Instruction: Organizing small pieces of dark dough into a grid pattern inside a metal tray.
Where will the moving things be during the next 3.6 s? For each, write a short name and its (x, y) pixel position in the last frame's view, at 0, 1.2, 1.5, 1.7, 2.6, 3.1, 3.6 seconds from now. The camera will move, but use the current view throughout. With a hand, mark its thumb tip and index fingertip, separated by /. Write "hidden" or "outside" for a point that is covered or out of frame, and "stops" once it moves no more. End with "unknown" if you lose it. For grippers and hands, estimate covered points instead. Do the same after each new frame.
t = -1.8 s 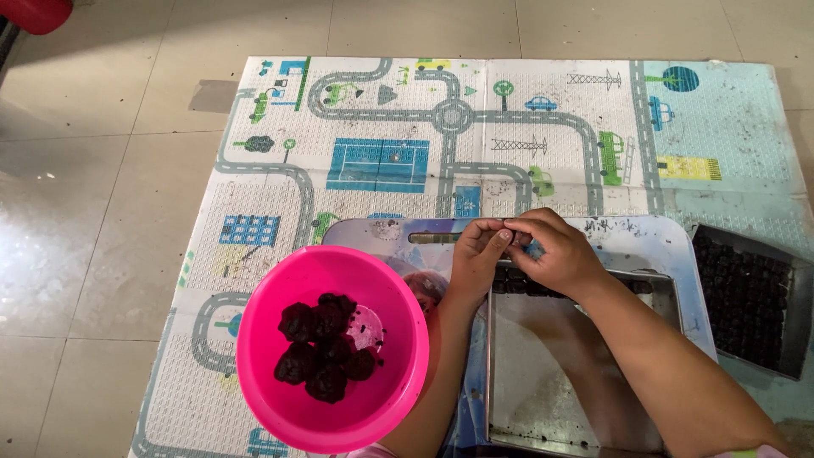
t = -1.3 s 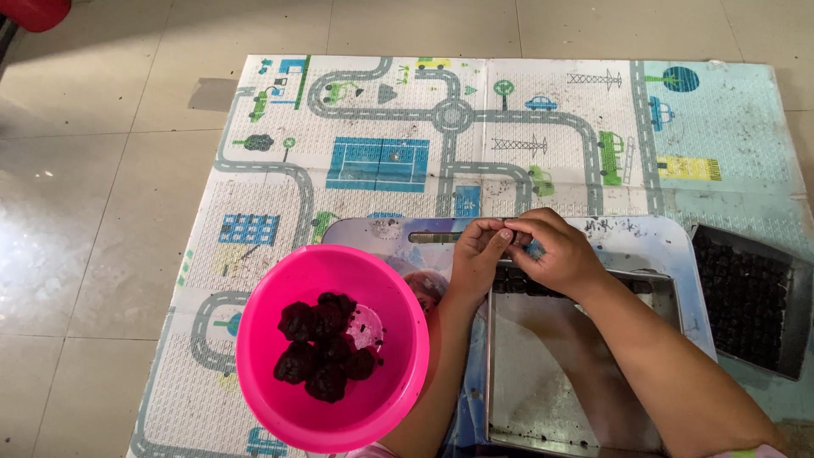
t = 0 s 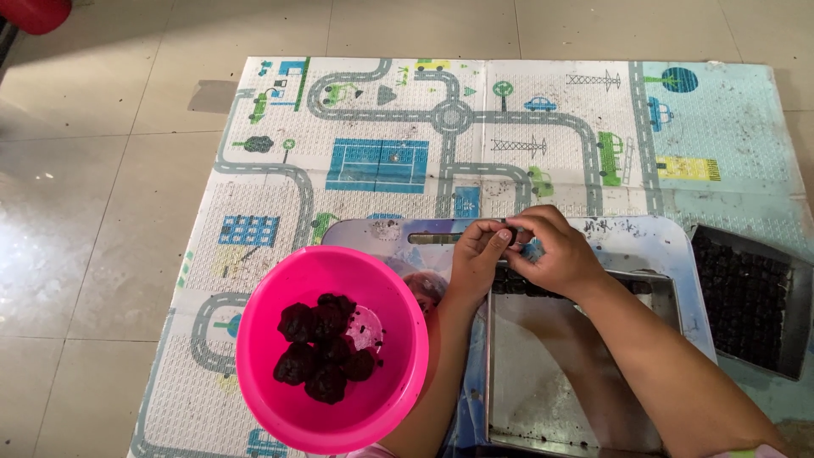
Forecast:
left hand: (505, 230)/(504, 227) (504, 230)/(503, 228) (505, 231)/(504, 228) (513, 235)/(505, 227) (512, 232)/(517, 241) stops

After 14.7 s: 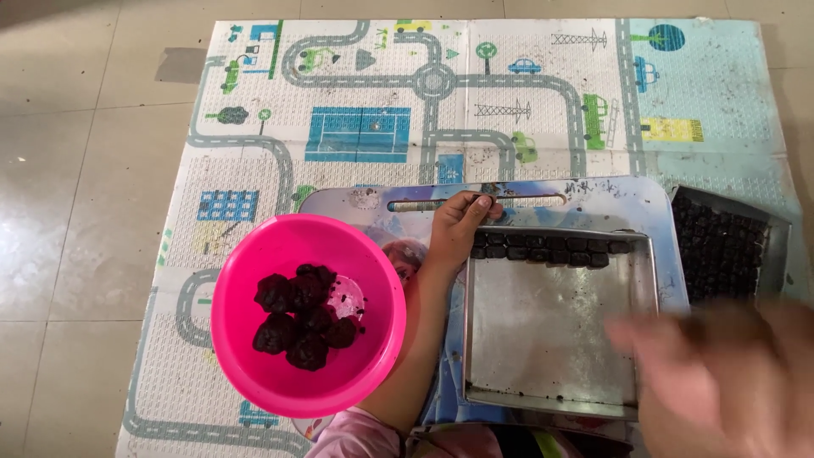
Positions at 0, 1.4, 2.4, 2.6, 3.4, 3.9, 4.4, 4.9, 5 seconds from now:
right hand: outside/(780, 409) (503, 202)/(519, 164) (492, 211)/(484, 179) (495, 211)/(484, 186) (489, 210)/(480, 191) (489, 210)/(485, 187) (492, 210)/(479, 189) stops

